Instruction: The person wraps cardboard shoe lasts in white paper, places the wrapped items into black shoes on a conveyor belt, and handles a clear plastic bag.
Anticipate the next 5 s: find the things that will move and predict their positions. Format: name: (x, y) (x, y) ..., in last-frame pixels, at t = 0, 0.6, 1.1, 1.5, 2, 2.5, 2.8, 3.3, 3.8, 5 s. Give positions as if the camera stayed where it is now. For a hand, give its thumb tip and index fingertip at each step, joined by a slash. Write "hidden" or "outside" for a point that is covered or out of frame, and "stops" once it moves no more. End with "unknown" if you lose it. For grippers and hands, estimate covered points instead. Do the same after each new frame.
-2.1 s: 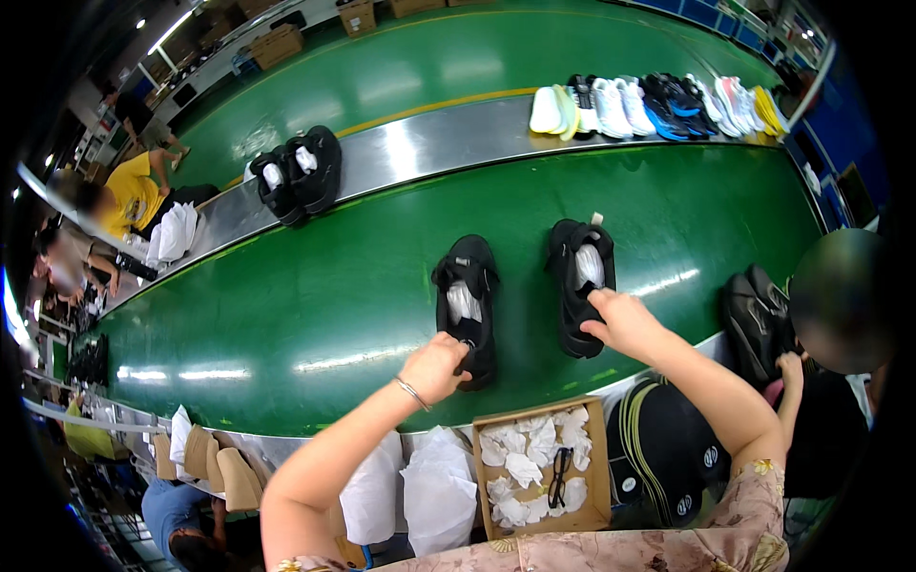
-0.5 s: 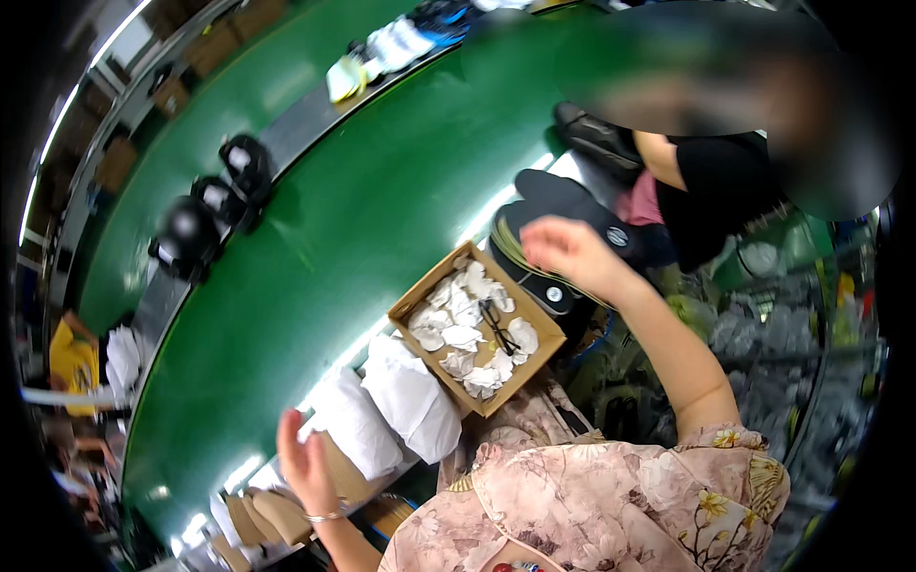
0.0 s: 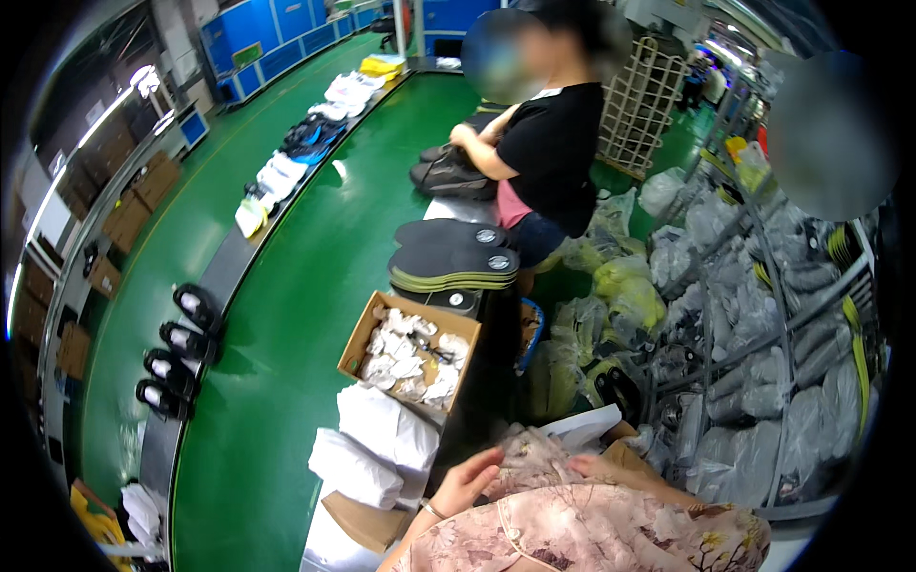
clear plastic bag with labels: hidden hidden (799, 490) (799, 490) (799, 490) (799, 490) (799, 490) (802, 487) (805, 485) (592, 313)
left hand: (495, 470)/(499, 453) (492, 459)/(487, 449) (534, 468)/(539, 457) (614, 477)/(619, 471) (621, 483)/(623, 476) (562, 439)/(563, 439) (585, 433)/(584, 431) (592, 459)/(592, 453) (587, 470)/(585, 461) (482, 315)/(517, 324)
right hand: (569, 465)/(567, 465) (576, 488)/(574, 490) outside outside (702, 542)/(705, 538) unknown

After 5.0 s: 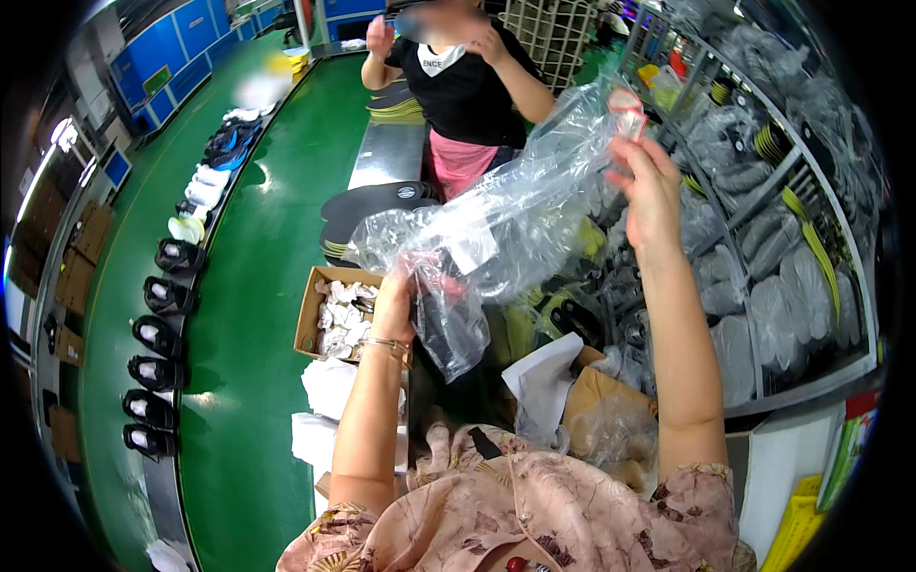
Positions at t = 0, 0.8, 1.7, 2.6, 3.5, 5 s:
clear plastic bag with labels: (501, 222) (616, 253) (605, 345) (658, 381) (715, 369) (771, 338)
black phone: (455, 322) (496, 338) (528, 372) (600, 393) (672, 445) (733, 482)
left hand: (404, 253)/(441, 257) (480, 255)/(512, 280) (531, 295)/(555, 310) (605, 312)/(622, 324) (711, 328)/(718, 342) (773, 374)/(774, 370)
right hand: (623, 141)/(616, 141) (750, 259)/(734, 239) (582, 351)/(581, 340) (618, 376)/(616, 361) (692, 436)/(692, 429) (730, 499)/(731, 496)

